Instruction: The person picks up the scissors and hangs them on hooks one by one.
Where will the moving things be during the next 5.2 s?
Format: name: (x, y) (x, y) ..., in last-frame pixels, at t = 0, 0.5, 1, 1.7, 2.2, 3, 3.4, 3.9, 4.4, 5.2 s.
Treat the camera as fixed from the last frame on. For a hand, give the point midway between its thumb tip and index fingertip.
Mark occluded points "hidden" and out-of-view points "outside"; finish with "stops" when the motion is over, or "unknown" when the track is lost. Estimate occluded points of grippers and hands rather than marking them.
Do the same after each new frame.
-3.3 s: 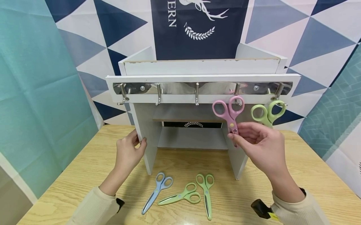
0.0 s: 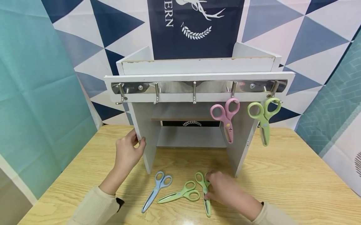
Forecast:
green scissors: (205, 191) (206, 191) (206, 191) (217, 188) (219, 188) (217, 185) (218, 186) (218, 182) (220, 176) (213, 171)
right hand: (212, 194) (213, 192) (212, 193) (226, 189) (229, 195) (233, 194) (232, 191) (231, 189) (230, 185) (222, 180)

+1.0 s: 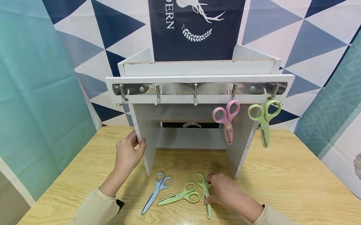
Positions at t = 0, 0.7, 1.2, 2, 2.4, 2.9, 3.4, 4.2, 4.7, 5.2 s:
green scissors: (206, 193) (217, 190) (219, 189) (218, 187) (218, 187) (219, 184) (220, 178) (214, 173) (207, 170) (199, 169)
right hand: (212, 195) (226, 191) (229, 197) (233, 196) (232, 193) (231, 190) (230, 186) (222, 181) (216, 179) (208, 177)

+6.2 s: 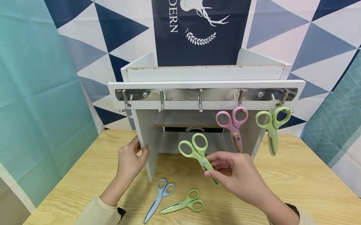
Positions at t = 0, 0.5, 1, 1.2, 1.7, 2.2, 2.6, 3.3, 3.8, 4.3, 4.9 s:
green scissors: (201, 159) (199, 151) (198, 145) (199, 142) (199, 136) (198, 132) (198, 132) (198, 128) stops
green scissors: (184, 204) (184, 204) (184, 204) (184, 204) (184, 204) (184, 204) (184, 204) (184, 204) (184, 204) (184, 204) (177, 206)
right hand: (209, 171) (208, 163) (207, 157) (207, 154) (206, 148) (205, 144) (204, 144) (203, 160) (196, 180) (188, 205) (176, 209)

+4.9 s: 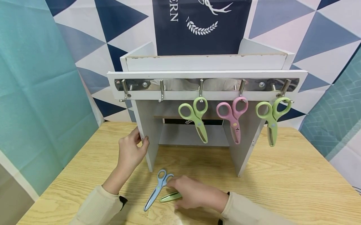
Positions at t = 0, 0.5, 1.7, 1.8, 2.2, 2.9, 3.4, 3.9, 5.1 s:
green scissors: (177, 195) (175, 196) (195, 195) (198, 193) (200, 193) (205, 188) (206, 187) (209, 184) (208, 183)
blue scissors: (159, 188) (159, 188) (173, 190) (176, 191) stops
right hand: (175, 198) (179, 198) (201, 197) (203, 197) (202, 200) (200, 216) (211, 216) (217, 203) (219, 191)

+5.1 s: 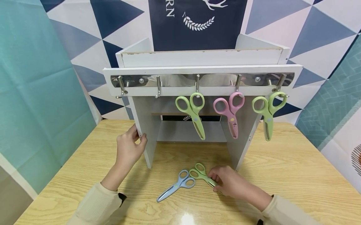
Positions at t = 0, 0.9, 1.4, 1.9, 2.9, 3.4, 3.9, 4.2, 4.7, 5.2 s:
green scissors: (206, 178) (206, 176) (207, 177) (208, 177) (203, 168) (199, 167) (193, 162) (188, 161) (180, 159) (175, 150)
right hand: (217, 186) (223, 182) (224, 181) (224, 179) (213, 175) (209, 175) (203, 171) (198, 169) (191, 167) (185, 159)

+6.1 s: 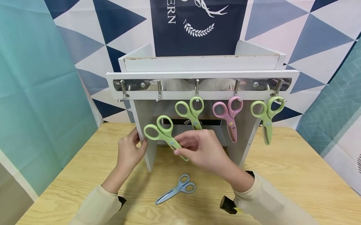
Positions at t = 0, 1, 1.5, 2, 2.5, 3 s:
green scissors: (169, 139) (162, 125) (161, 120) (159, 120) (157, 117) (155, 118)
right hand: (178, 149) (172, 135) (171, 132) (168, 131) (166, 129) (163, 129)

